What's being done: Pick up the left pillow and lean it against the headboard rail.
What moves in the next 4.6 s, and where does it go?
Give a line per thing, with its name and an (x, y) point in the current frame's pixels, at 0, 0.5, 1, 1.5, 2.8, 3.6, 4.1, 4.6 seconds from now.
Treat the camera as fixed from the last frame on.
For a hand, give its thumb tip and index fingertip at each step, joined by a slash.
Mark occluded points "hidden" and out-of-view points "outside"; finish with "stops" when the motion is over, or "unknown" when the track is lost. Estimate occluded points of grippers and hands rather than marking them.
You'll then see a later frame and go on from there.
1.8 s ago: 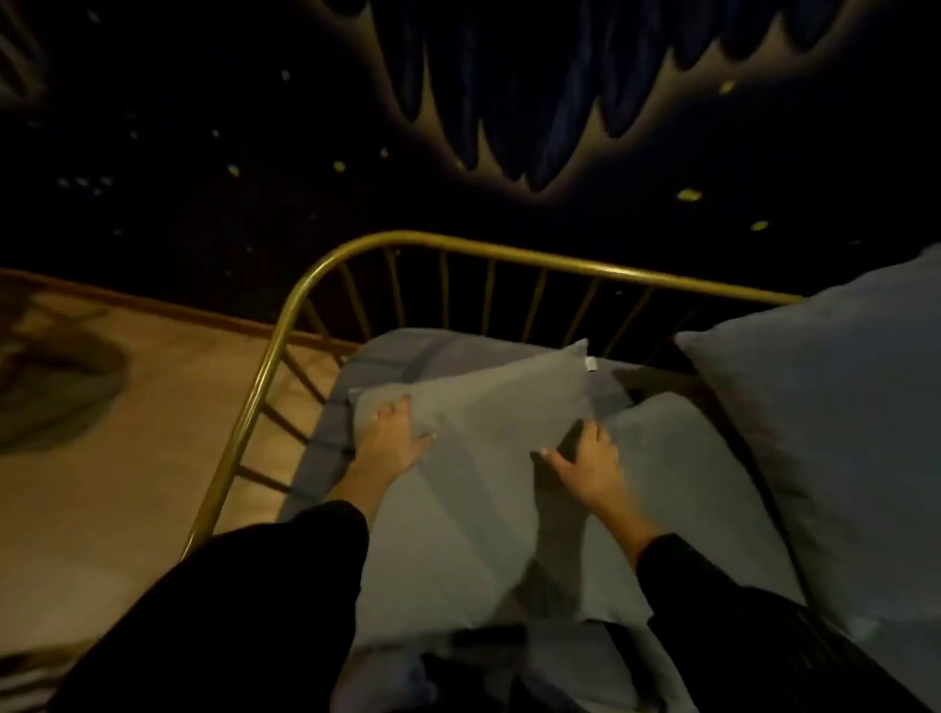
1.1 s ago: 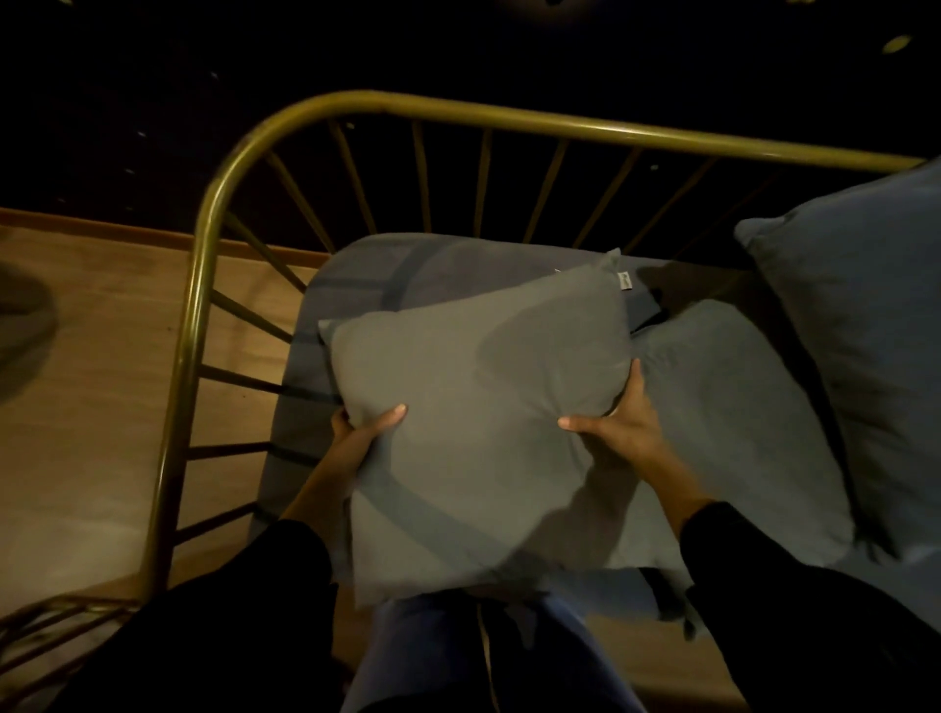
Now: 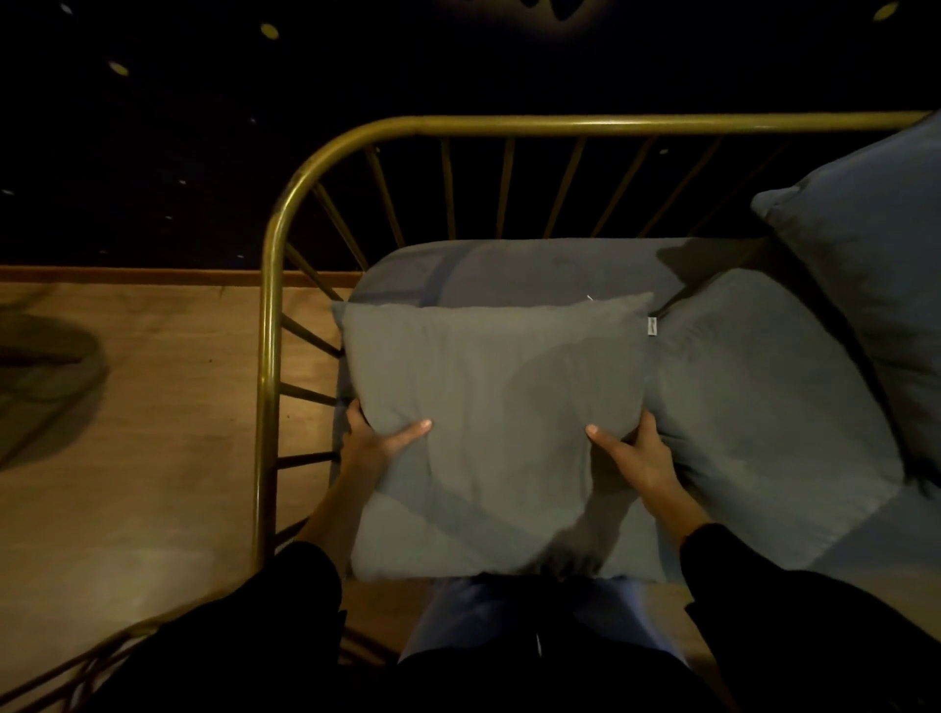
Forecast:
small light grey cushion: (501, 438) (512, 445) (529, 436) stops
large blue-grey pillow: (879, 279) (879, 279) (879, 279) outside (724, 118) (530, 212) (509, 213) (464, 207)
left hand: (435, 421)/(366, 398) (442, 417)/(389, 378) (631, 340)/(628, 318) outside (679, 96)/(582, 35) (438, 166)/(370, 191) (429, 202)/(391, 235) (645, 371)/(635, 362)
right hand: (588, 428)/(628, 407) (597, 427)/(661, 416) (825, 433)/(832, 427) outside outside (639, 215)/(673, 192) (625, 196)/(671, 196) (745, 431)/(732, 423)

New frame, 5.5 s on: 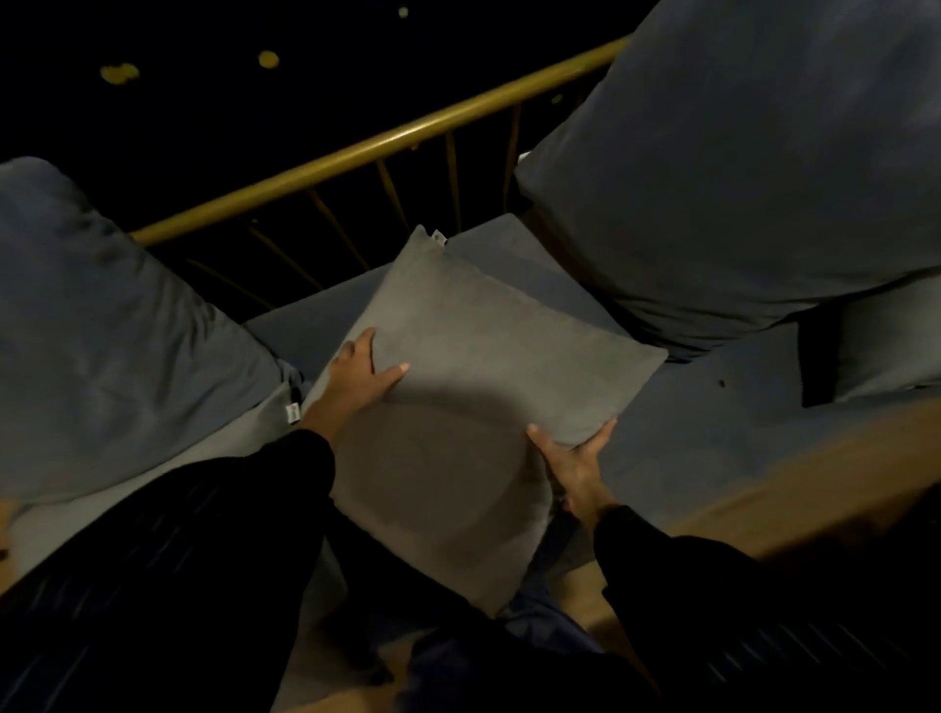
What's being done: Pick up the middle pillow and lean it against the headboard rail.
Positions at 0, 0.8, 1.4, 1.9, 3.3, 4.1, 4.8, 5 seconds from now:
small light grey cushion: (463, 412) (488, 380) (530, 430) (519, 419) (529, 406) stops
large blue-grey pillow: (757, 162) (757, 162) (757, 162) (757, 162) (766, 166) (792, 62) (473, 108) (485, 183)
left hand: (408, 365)/(368, 330) (414, 349)/(361, 340) (477, 451)/(420, 455) (496, 470)/(442, 404) (765, 40)/outside (712, 27)/outside (355, 161)/(289, 131) (393, 178)/(313, 203)
right hand: (526, 425)/(614, 419) (579, 359)/(633, 320) (619, 370)/(653, 339) (561, 412)/(578, 363) (849, 229)/(872, 225) (927, 176)/outside (652, 94)/outside (633, 109)/(646, 63)

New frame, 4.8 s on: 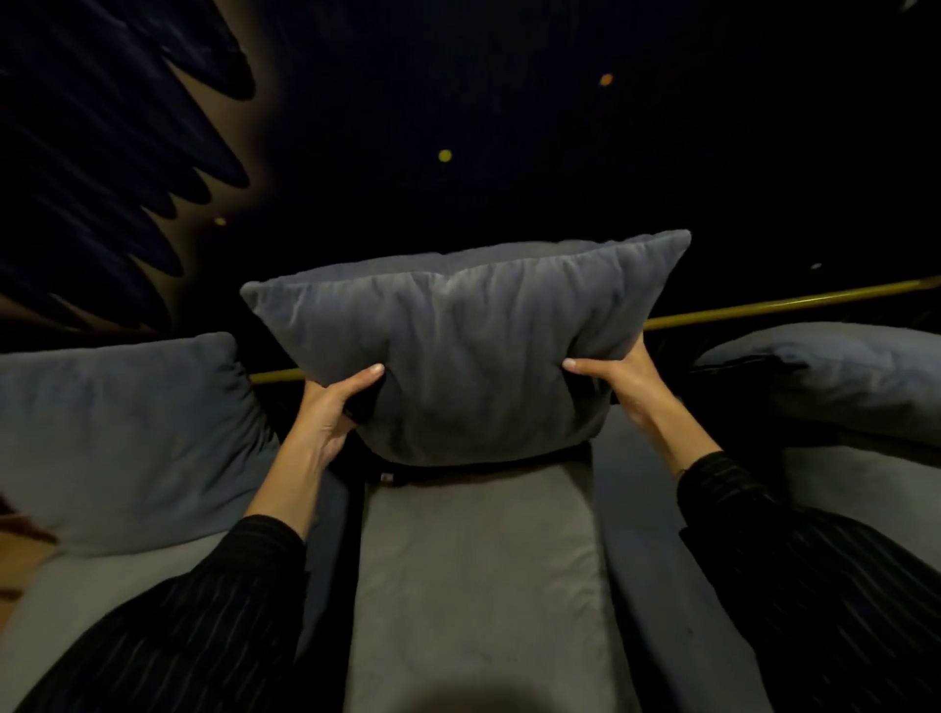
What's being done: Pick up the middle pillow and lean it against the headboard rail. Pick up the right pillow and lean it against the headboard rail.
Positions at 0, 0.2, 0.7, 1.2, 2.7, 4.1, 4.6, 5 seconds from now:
large blue-grey pillow: (473, 353) (479, 394) (497, 384) (498, 388) (569, 391) stops
small light grey cushion: (875, 492) (875, 492) (875, 492) (875, 492) (919, 574) (882, 581) stops
large blue-grey pillow: (838, 375) (838, 375) (838, 375) (838, 375) (838, 375) (838, 375) (878, 380) (902, 346)
left hand: (382, 371)/(358, 347) (403, 383)/(361, 383) (418, 344)/(379, 375) (437, 380)/(382, 401) (904, 540)/(824, 508) (819, 486)/(728, 460) (868, 368)/(795, 349) (902, 292)/(887, 292)
right hand: (561, 372)/(604, 314) (556, 377)/(589, 349) (583, 329)/(612, 339) (573, 371)/(615, 374) outside outside outside outside

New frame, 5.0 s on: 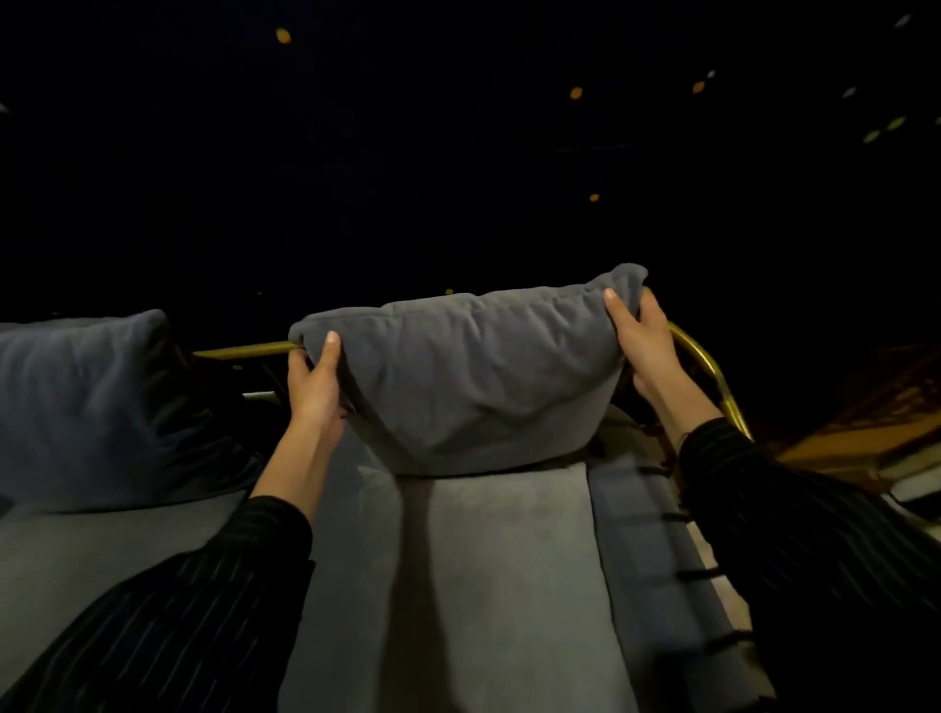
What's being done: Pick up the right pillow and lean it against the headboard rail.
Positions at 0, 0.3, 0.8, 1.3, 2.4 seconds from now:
small light grey cushion: (493, 588) (493, 588) (493, 588) (485, 616) (518, 588)
large blue-grey pillow: (478, 379) (475, 370) (477, 365) (472, 349) (472, 349)
left hand: (333, 336)/(330, 335) (393, 346)/(336, 315) (393, 382)/(338, 350) (416, 549)/(383, 558) (451, 532)/(402, 549)
right hand: (608, 299)/(617, 283) (560, 309)/(607, 272) (553, 350)/(596, 340) (568, 546)/(575, 552) (593, 515)/(605, 525)

